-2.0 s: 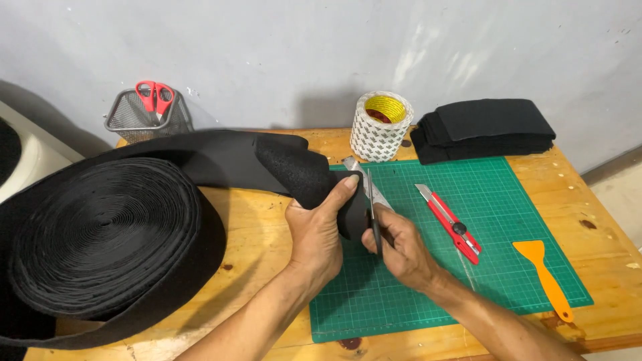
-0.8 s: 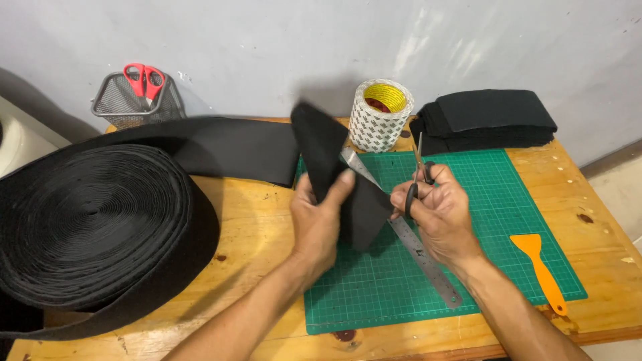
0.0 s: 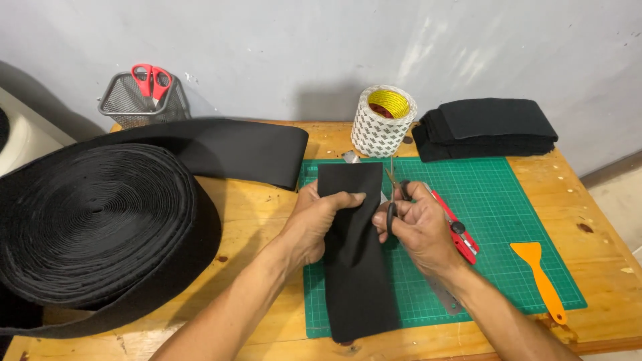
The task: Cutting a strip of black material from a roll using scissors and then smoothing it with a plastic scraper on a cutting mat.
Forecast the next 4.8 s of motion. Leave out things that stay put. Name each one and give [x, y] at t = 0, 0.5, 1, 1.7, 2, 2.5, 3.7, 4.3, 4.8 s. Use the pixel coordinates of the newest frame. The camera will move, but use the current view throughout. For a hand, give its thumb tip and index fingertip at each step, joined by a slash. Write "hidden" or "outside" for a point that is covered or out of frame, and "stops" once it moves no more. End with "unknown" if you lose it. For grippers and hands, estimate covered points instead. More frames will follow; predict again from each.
black-handled scissors: [394, 198] [388, 199] [381, 208] [379, 210] stops
left hand: [362, 196]/[352, 187] [367, 184]/[355, 182] [362, 179]/[352, 190] [366, 177]/[351, 184] stops
right hand: [373, 218]/[392, 197] [370, 217]/[381, 201] [369, 222]/[370, 240] [367, 222]/[369, 238] [363, 217]/[364, 237] [362, 223]/[365, 239] stops

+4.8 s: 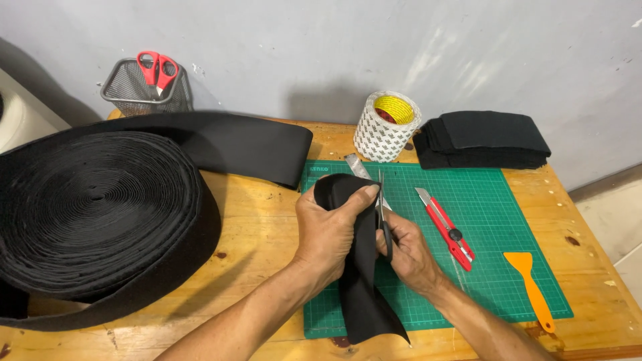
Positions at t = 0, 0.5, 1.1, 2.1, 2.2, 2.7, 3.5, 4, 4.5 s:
short black fabric strip: [360, 257] [358, 257] [352, 256] [338, 254] [337, 254] [331, 253] stops
left hand: [377, 184]/[356, 193] [375, 187]/[355, 195] [375, 188]/[357, 192] [372, 190]/[356, 189] [371, 192]/[356, 192] [369, 194]/[357, 190] stops

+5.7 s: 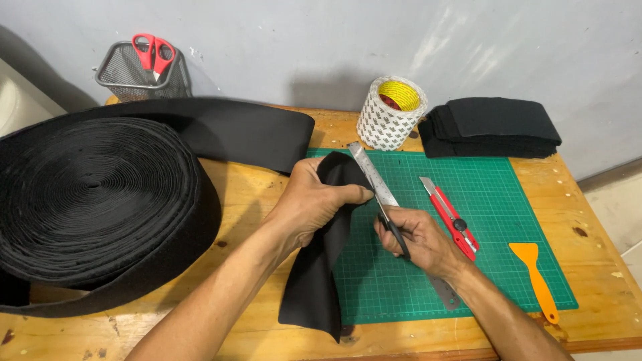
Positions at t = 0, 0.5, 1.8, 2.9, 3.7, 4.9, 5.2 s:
short black fabric strip: [324, 246] [322, 242] [324, 237] [334, 221] [310, 252] [318, 244] [322, 243]
black-handled scissors: [385, 215] [389, 211] [394, 206] [424, 182] [362, 126] [404, 151] [402, 157]
left hand: [370, 191]/[361, 182] [365, 185]/[353, 176] [370, 175]/[351, 173] [313, 149]/[309, 153] [317, 175]/[306, 176] [353, 178]/[351, 180] [355, 179]/[353, 179]
right hand: [377, 237]/[384, 251] [384, 230]/[386, 248] [381, 221]/[401, 239] [431, 185]/[396, 195] [344, 123]/[339, 129] [387, 165]/[409, 141] [383, 171]/[404, 148]

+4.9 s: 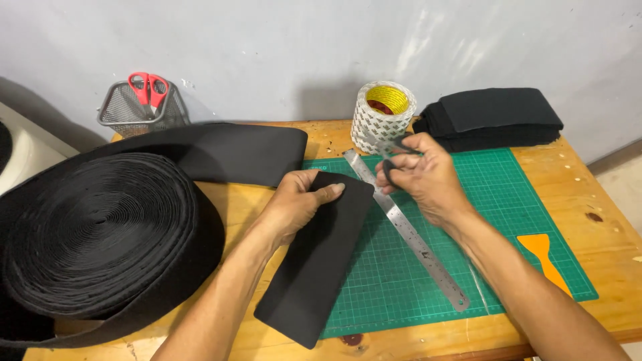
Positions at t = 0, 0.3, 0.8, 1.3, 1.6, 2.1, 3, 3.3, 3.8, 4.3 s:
short black fabric strip: [316, 256] [321, 254] [331, 244] [331, 268] [339, 272] [312, 210] [285, 158] [253, 160] [265, 165] [282, 162]
black-handled scissors: [393, 155] [392, 162] [413, 154] [394, 168] [382, 177] [394, 165] [388, 166] [394, 176] [388, 169] [394, 163]
left hand: [345, 188]/[343, 190] [347, 188]/[346, 189] [344, 173]/[342, 178] [361, 202]/[350, 200] [372, 210]/[363, 215] [404, 231]/[400, 220] [374, 185]/[369, 177] [350, 177]/[337, 173] [369, 190]/[359, 185] [363, 187]/[352, 169]
right hand: [378, 171]/[397, 145] [373, 178]/[393, 153] [395, 164]/[411, 153] [377, 182]/[396, 157] [373, 200]/[386, 171] [379, 180]/[400, 167] [374, 185]/[390, 166] [378, 182]/[379, 176] [371, 188]/[393, 167] [375, 186]/[400, 161]

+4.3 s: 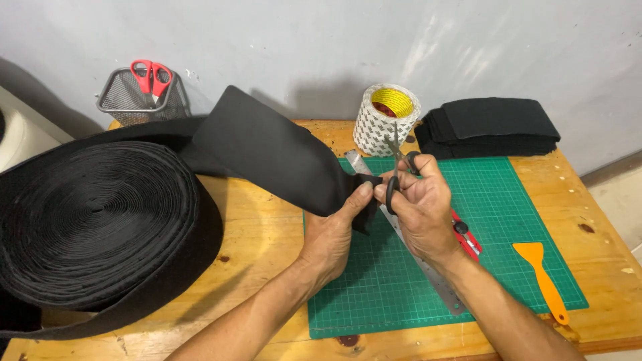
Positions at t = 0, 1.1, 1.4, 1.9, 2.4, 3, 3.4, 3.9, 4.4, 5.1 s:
short black fabric strip: [286, 158] [260, 156] [258, 157] [258, 156] [260, 158] [263, 161] [263, 158] [262, 156] [262, 151] [260, 150]
black-handled scissors: [397, 164] [359, 197] stops
left hand: [367, 187]/[356, 169] [356, 174]/[336, 170] [356, 175]/[337, 175] [359, 176]/[336, 171] [354, 178]/[334, 172] [352, 175]/[332, 171] [353, 177]/[333, 171] [354, 178]/[338, 174] [353, 177]/[339, 176] [350, 173]/[338, 174]
right hand: [377, 187]/[403, 163] [348, 206]/[344, 224] [349, 206]/[342, 227] [354, 210]/[343, 226] [346, 211]/[345, 227] [342, 212]/[345, 226] [345, 213]/[346, 226] [347, 213]/[347, 225] stops

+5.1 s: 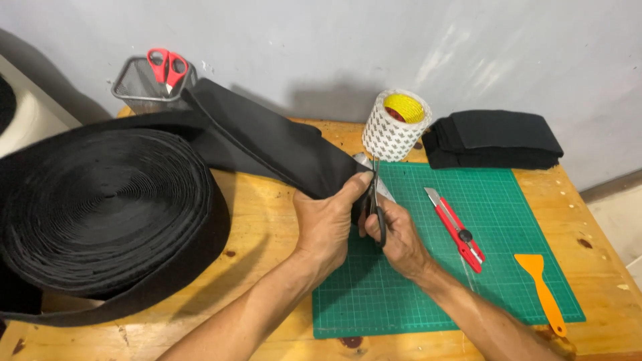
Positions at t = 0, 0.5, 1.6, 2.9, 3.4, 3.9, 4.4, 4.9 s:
short black fabric strip: [278, 146] [282, 139] [294, 131] [304, 120] [304, 117] [307, 116] [305, 116] [302, 115]
right hand: [366, 213]/[359, 228] [366, 210]/[357, 229] [368, 215]/[361, 232] [370, 217]/[365, 236] [367, 219]/[366, 237] [374, 220]/[365, 237] [369, 221]/[368, 239] [367, 218]/[375, 238]

